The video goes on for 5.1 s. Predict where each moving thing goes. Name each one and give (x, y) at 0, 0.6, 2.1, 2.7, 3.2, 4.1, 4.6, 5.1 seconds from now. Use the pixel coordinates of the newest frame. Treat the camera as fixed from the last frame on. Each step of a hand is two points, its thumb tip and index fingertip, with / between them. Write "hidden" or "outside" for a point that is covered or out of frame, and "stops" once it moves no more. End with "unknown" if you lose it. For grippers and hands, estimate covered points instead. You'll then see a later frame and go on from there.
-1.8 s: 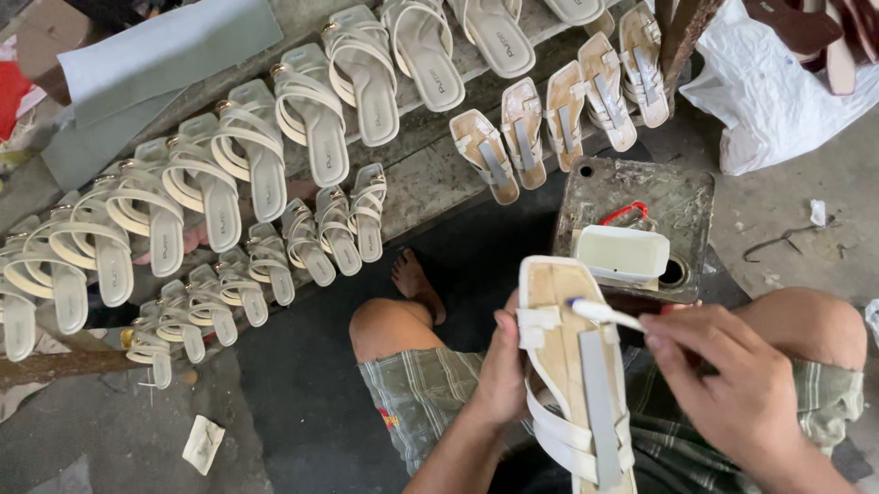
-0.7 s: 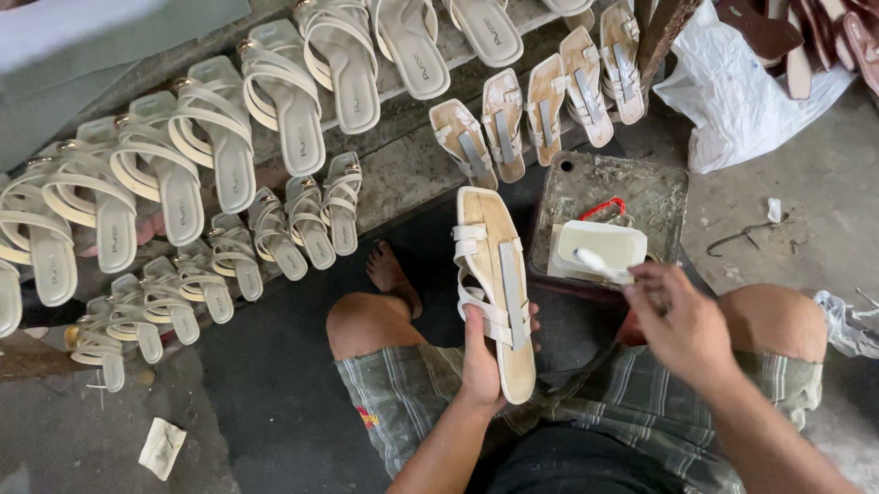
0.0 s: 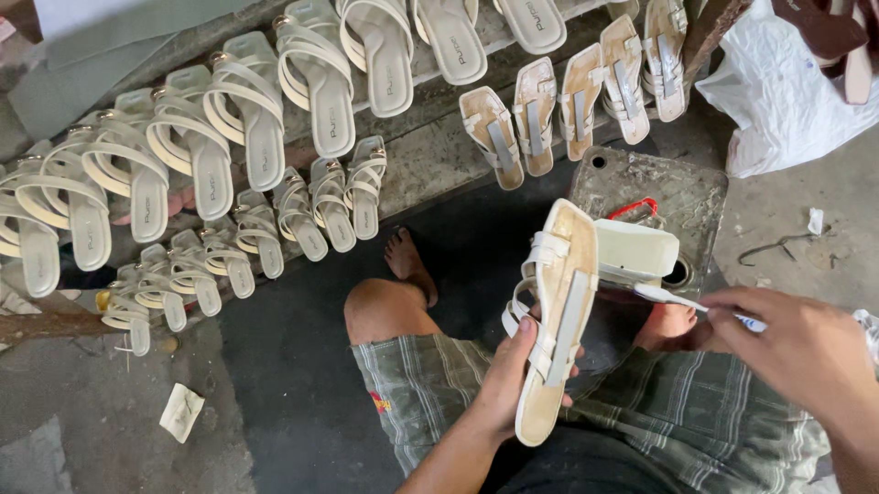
white and blue toothbrush: (698, 306) (652, 325) (623, 384) (612, 403) (683, 362) (670, 258) (619, 379) (628, 395)
cream strappy sandal with tan underside: (556, 320) (589, 339) (546, 295) (538, 284) (594, 303) (537, 299) (565, 311) (560, 304)
left hand: (521, 319)/(559, 307) (565, 346)/(590, 321) (523, 328)/(547, 278) (510, 302)/(538, 262) (594, 354)/(575, 320) (555, 329)/(527, 294) (566, 351)/(554, 349) (557, 340)/(555, 323)
right hand: (720, 320)/(718, 302) (668, 330)/(665, 314) (644, 391)/(640, 376) (629, 406)/(628, 391) (638, 333)/(662, 324) (695, 271)/(685, 255) (637, 398)/(624, 374) (633, 403)/(627, 383)

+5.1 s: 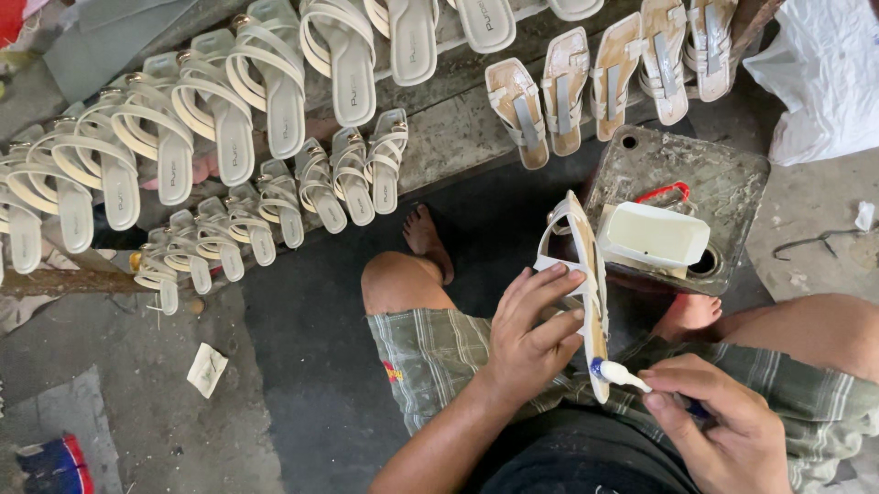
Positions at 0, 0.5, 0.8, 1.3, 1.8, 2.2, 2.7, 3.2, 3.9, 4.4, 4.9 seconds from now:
white and blue toothbrush: (648, 390) (669, 337) (678, 341) (692, 346) (704, 365) (698, 367) (707, 377) (704, 359) (702, 401) (718, 418) (677, 355)
cream strappy sandal with tan underside: (584, 292) (625, 338) (632, 353) (632, 370) (634, 366) (631, 364) (631, 368) (637, 377) (620, 363) (602, 358) (628, 373)
left hand: (578, 329)/(577, 311) (634, 395)/(600, 305) (640, 410)/(607, 299) (630, 410)/(599, 276) (623, 402)/(587, 272) (617, 396)/(581, 268) (614, 394)/(579, 270) (622, 409)/(589, 277) (598, 367)/(558, 252) (572, 342)/(538, 243) (596, 375)/(584, 267)
right hand: (652, 398)/(648, 377) (678, 355)/(675, 332) (682, 354)/(685, 333) (703, 359)/(699, 338) (720, 377)/(720, 353) (714, 379)/(712, 357) (736, 389)/(727, 361) (724, 372)/(719, 344) (718, 408)/(717, 386) (734, 423)/(729, 403) (698, 367)/(686, 350)

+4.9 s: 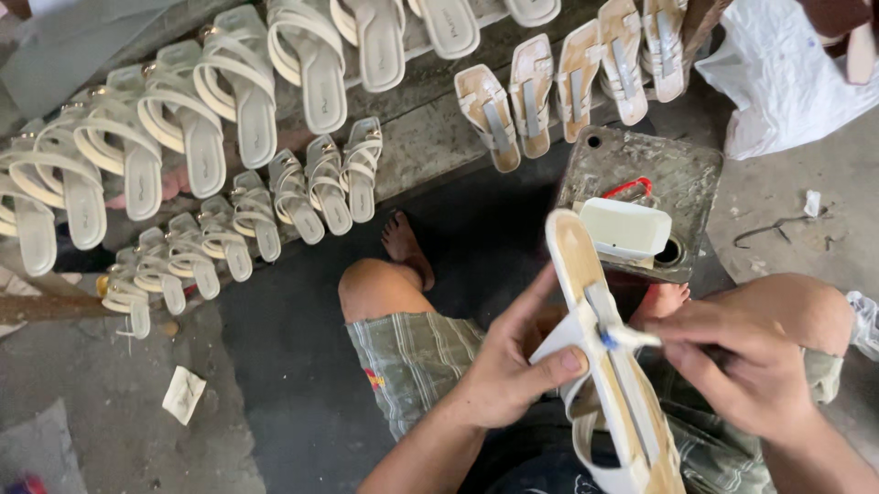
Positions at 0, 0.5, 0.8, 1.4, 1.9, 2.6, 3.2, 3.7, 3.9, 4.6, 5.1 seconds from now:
white and blue toothbrush: (654, 340) (634, 342) (674, 261) (615, 212) (577, 179) hidden hidden hidden hidden (719, 226) (643, 317)
cream strappy sandal with tan underside: (607, 357) (589, 320) (594, 303) (569, 282) (527, 246) (461, 134) (456, 143) stops
cream strappy sandal with tan underside: (361, 169) (361, 169) (361, 169) (361, 169) (361, 169) hidden hidden (373, 187) (380, 164) (417, 187) (531, 297)
left hand: (577, 361)/(562, 259) (601, 366)/(529, 307) (557, 325)/(502, 280) (519, 260)/(541, 229) (492, 220)/(498, 219) (416, 115)/(434, 123) (432, 120)/(438, 130) (399, 157)/(381, 154) (402, 180)/(374, 167) (442, 233)/(435, 220) (458, 293)/(483, 249)
right hand: (673, 350)/(662, 334) (652, 282)/(619, 276) (664, 268)/(640, 241) (593, 254)/(599, 235) (565, 215)/(571, 198) (730, 172)/(742, 173) (723, 168)/(734, 170) (719, 169)/(730, 173) (715, 172)/(726, 176) (674, 251)/(680, 257) (612, 345)/(635, 337)

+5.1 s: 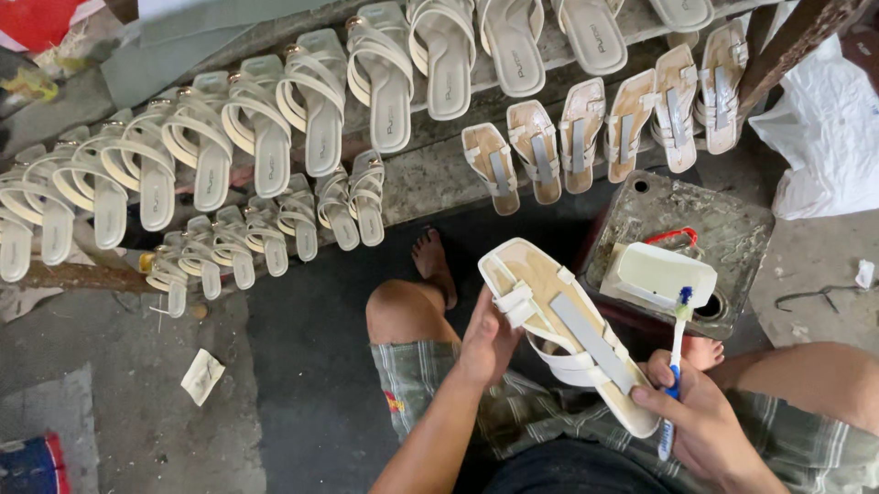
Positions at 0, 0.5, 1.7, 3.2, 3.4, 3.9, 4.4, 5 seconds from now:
white and blue toothbrush: (676, 368) (705, 298) (666, 397) (673, 433) (676, 424) (693, 374) (692, 377) (685, 389)
cream strappy sandal with tan underside: (566, 333) (550, 335) (601, 353) (624, 393) (631, 399) (633, 419) (626, 420) (619, 414)
left hand: (492, 319)/(519, 278) (555, 370)/(522, 295) (616, 423)/(593, 381) (636, 466)/(602, 354) (639, 469)/(605, 348) (619, 428)/(630, 325) (605, 397)/(625, 314) (594, 375)/(616, 308)
right hand: (639, 392)/(665, 387) (709, 314)/(716, 299) (675, 416)/(676, 395) (684, 440)/(692, 426) (689, 435)/(699, 420) (709, 387)/(714, 372) (711, 383)/(717, 369) (705, 393)/(714, 379)

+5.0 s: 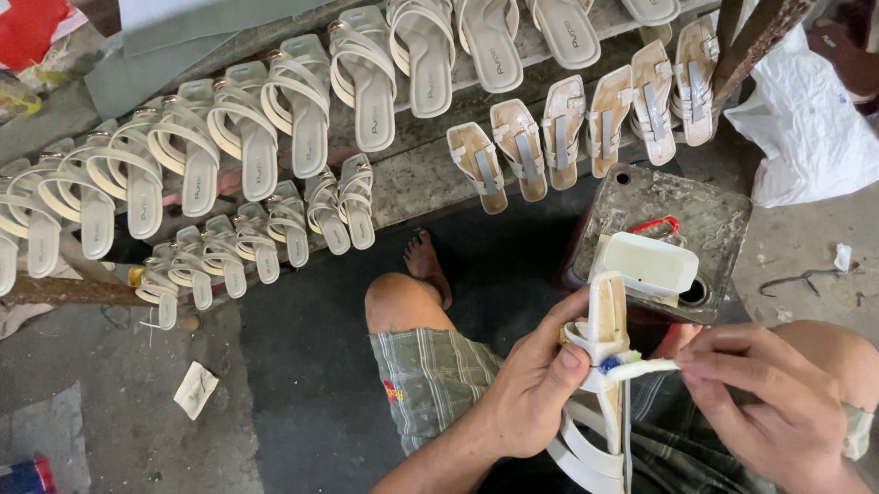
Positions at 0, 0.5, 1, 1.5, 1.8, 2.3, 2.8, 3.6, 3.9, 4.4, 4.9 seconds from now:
white and blue toothbrush: (669, 365) (675, 389) (676, 378) (679, 374) (681, 386) (669, 320) (644, 336) (651, 352) (679, 292) (721, 322) (669, 328)
cream strappy sandal with tan underside: (604, 384) (599, 380) (598, 378) (605, 383) (602, 381) (615, 392) (586, 363) (559, 272) (533, 304) (548, 320) (602, 350)
left hand: (579, 350)/(599, 288) (566, 339)/(586, 285) (569, 336)/(584, 279) (581, 351)/(594, 286) (576, 358)/(592, 289) (557, 367)/(595, 295) (504, 293)/(568, 266) (524, 294)/(601, 289) (504, 313)/(559, 315) (522, 323)/(558, 312) (573, 355)/(603, 341)
right hand: (689, 368)/(696, 354) (699, 388)/(699, 368) (711, 386)/(709, 364) (710, 375)/(708, 355) (709, 383)/(711, 368) (687, 346)/(687, 328) (667, 359)/(667, 341) (616, 368)/(603, 352) (688, 309)/(684, 289) (732, 329)/(728, 314) (677, 342)/(678, 320)

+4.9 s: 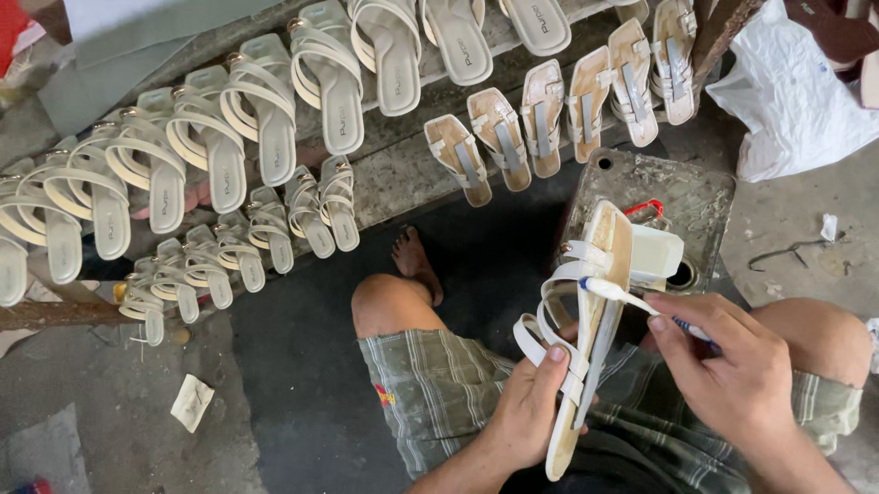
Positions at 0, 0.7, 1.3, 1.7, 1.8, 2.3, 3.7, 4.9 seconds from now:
white and blue toothbrush: (648, 309) (641, 344) (633, 359) (641, 365) (644, 346) (631, 382) (654, 386) (709, 325)
cream strappy sandal with tan underside: (585, 336) (578, 316) (575, 303) (580, 302) (583, 308) (561, 291) (570, 294) (547, 312)
left hand: (555, 343)/(587, 326) (548, 334)/(582, 307) (538, 328)/(578, 294) (542, 327)/(580, 297) (544, 330)/(581, 302) (529, 321)/(564, 284) (555, 323)/(573, 318) (560, 347)/(535, 337)
right hand: (657, 323)/(656, 300) (656, 355)/(656, 332) (646, 366)/(649, 349) (661, 376)/(659, 354) (665, 363)/(665, 342) (651, 393)/(647, 371) (621, 346)/(646, 340) (727, 340)/(727, 324)

